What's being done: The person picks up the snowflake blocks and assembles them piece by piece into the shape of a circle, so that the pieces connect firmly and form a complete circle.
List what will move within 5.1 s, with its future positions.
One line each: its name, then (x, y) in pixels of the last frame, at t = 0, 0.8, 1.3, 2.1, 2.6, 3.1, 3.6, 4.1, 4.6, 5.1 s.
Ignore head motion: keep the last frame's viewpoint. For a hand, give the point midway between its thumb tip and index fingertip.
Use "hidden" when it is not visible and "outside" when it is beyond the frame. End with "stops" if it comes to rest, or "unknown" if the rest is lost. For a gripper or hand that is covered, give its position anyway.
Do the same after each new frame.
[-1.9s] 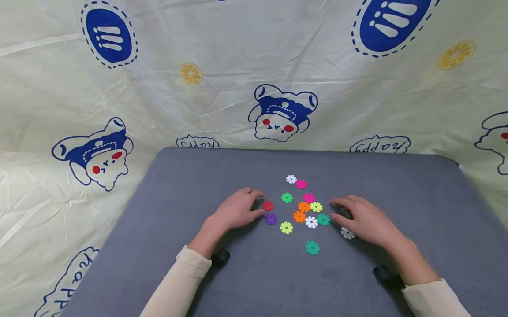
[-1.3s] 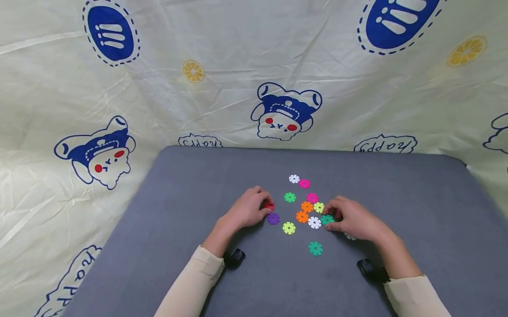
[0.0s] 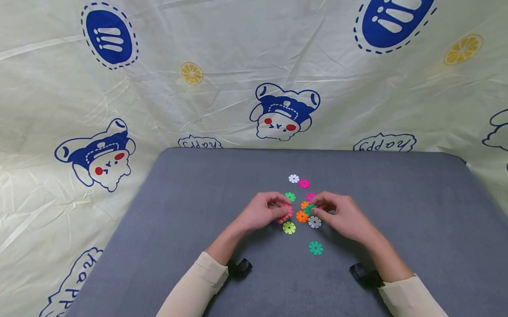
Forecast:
red snowflake block: (287, 212) (293, 216) (295, 219) (295, 220) (289, 209) (287, 206) (286, 206) (288, 208) stops
teal snowflake block: (310, 210) (303, 211) (301, 213) (300, 215) (298, 211) stops
white snowflake block: (314, 222) (314, 222) (314, 222) (314, 222) (313, 222) (312, 217) (309, 212) stops
left hand: (299, 207) (304, 211) (304, 214) (305, 216) (300, 210) (296, 208) (296, 207) (298, 209) stops
right hand: (318, 208) (312, 210) (311, 214) (310, 216) (319, 217) (321, 214) (316, 210) stops

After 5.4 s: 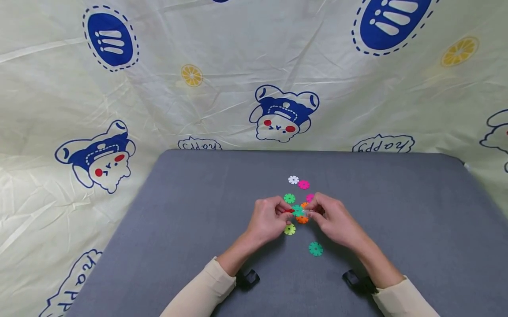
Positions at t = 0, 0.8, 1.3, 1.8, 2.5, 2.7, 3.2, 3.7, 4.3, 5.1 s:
red snowflake block: (289, 211) (292, 222) (292, 227) (294, 229) (294, 229) (295, 229) (296, 230) (296, 231) (297, 235) (297, 238)
teal snowflake block: (298, 210) (300, 213) (296, 215) (297, 219) (296, 219) (296, 219) (297, 219) (297, 220) (297, 224) (291, 228)
white snowflake block: (306, 211) (307, 207) (301, 209) (302, 212) (301, 211) (302, 211) (302, 211) (302, 212) (300, 217) (294, 220)
yellow snowflake block: hidden hidden (322, 209) (320, 211) (317, 206) (313, 204) (310, 203) (308, 206) (305, 210) (297, 211)
right hand: (316, 213) (313, 209) (314, 208) (323, 211) (320, 203) (319, 198) (316, 199) (315, 202) (311, 205) (307, 205)

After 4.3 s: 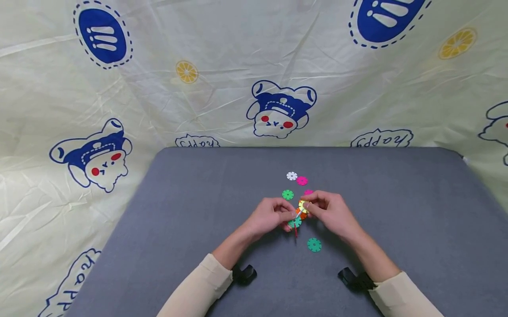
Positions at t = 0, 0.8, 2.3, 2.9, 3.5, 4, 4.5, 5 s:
red snowflake block: (295, 232) (295, 235) (289, 235) (285, 236) (286, 239) (280, 226) (273, 221) (272, 220)
teal snowflake block: (295, 221) (290, 224) (285, 224) (282, 225) (283, 228) (274, 215) (268, 211) (268, 211)
white snowflake block: (298, 214) (292, 216) (287, 216) (286, 216) (286, 219) (277, 206) (271, 202) (271, 202)
yellow snowflake block: (303, 207) (295, 207) (291, 208) (292, 209) (292, 211) (281, 198) (276, 194) (275, 194)
orange snowflake block: (303, 216) (303, 216) (303, 204) (301, 206) (300, 209) (289, 195) (283, 190) (283, 190)
left hand: (305, 214) (301, 209) (298, 207) (299, 208) (298, 210) (289, 199) (283, 193) (282, 192)
right hand: (309, 202) (306, 201) (312, 203) (310, 206) (307, 208) (305, 211) (290, 226) (303, 227)

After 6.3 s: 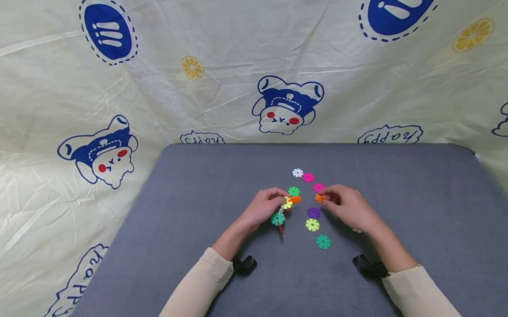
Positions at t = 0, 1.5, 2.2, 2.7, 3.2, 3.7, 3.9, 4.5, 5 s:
red snowflake block: (281, 229) (287, 231) (288, 234) (289, 236) (293, 239) (296, 242) (296, 242) (292, 236) (286, 235)
teal snowflake block: (278, 218) (283, 221) (285, 223) (286, 226) (287, 229) (288, 232) (288, 232) (283, 227) (280, 226)
white snowflake block: (282, 210) (287, 212) (289, 215) (289, 217) (288, 220) (287, 222) (287, 223) (283, 218) hidden
yellow snowflake block: (287, 203) (292, 205) (294, 208) (294, 210) (293, 213) (289, 214) (289, 214) (286, 209) (287, 210)
orange snowflake block: (321, 198) (316, 201) (313, 204) (311, 206) (306, 204) (302, 202) (302, 202) (298, 197) (298, 200)
left hand: (297, 198) (302, 201) (305, 203) (305, 205) (310, 203) (309, 200) (308, 199) (304, 193) (304, 195)
right hand: (328, 199) (324, 196) (318, 198) (317, 201) (315, 198) (319, 197) (319, 202) (321, 211) (323, 214)

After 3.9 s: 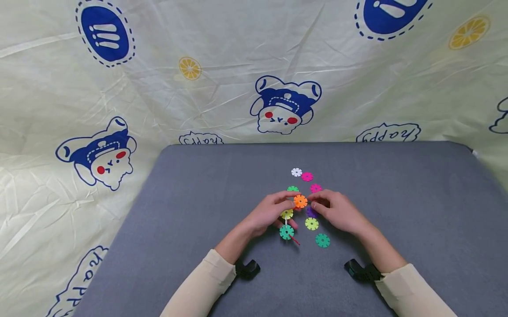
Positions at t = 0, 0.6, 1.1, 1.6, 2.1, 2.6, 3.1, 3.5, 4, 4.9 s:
red snowflake block: (295, 241) (291, 236) (285, 234) (281, 234) (280, 235) (279, 235) (280, 235) (280, 235) (280, 237) (288, 240)
teal snowflake block: (287, 232) (282, 227) (279, 225) (277, 225) (277, 226) (277, 226) (277, 227) (277, 227) (278, 229) (281, 232)
purple snowflake block: (311, 212) (313, 214) (315, 216) (312, 220) (315, 221) (310, 204) (307, 202) stops
right hand: (317, 201) (319, 210) (321, 213) (322, 217) (323, 218) (318, 205) (315, 203) stops

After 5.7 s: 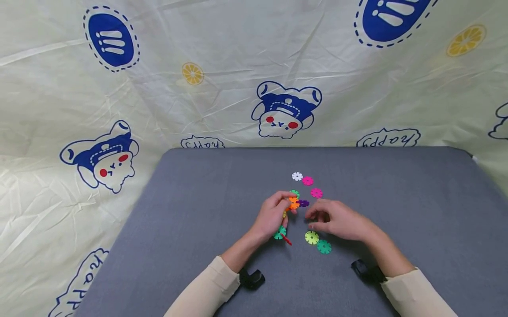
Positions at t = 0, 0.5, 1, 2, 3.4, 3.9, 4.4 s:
red snowflake block: (287, 240) (288, 240) (286, 242) (287, 242) (296, 246) (301, 247) (299, 242)
teal snowflake block: (280, 233) (280, 233) (279, 234) (279, 235) (286, 240) stops
yellow snowflake block: (312, 237) (313, 234) (314, 211) (313, 203) (309, 205) (308, 205) (304, 200)
left hand: (301, 198) (302, 198) (302, 199) (302, 199) (305, 202) (310, 203) (305, 202)
right hand: (315, 223) (319, 232) (319, 208) (321, 199) (316, 200) (315, 201) (321, 206)

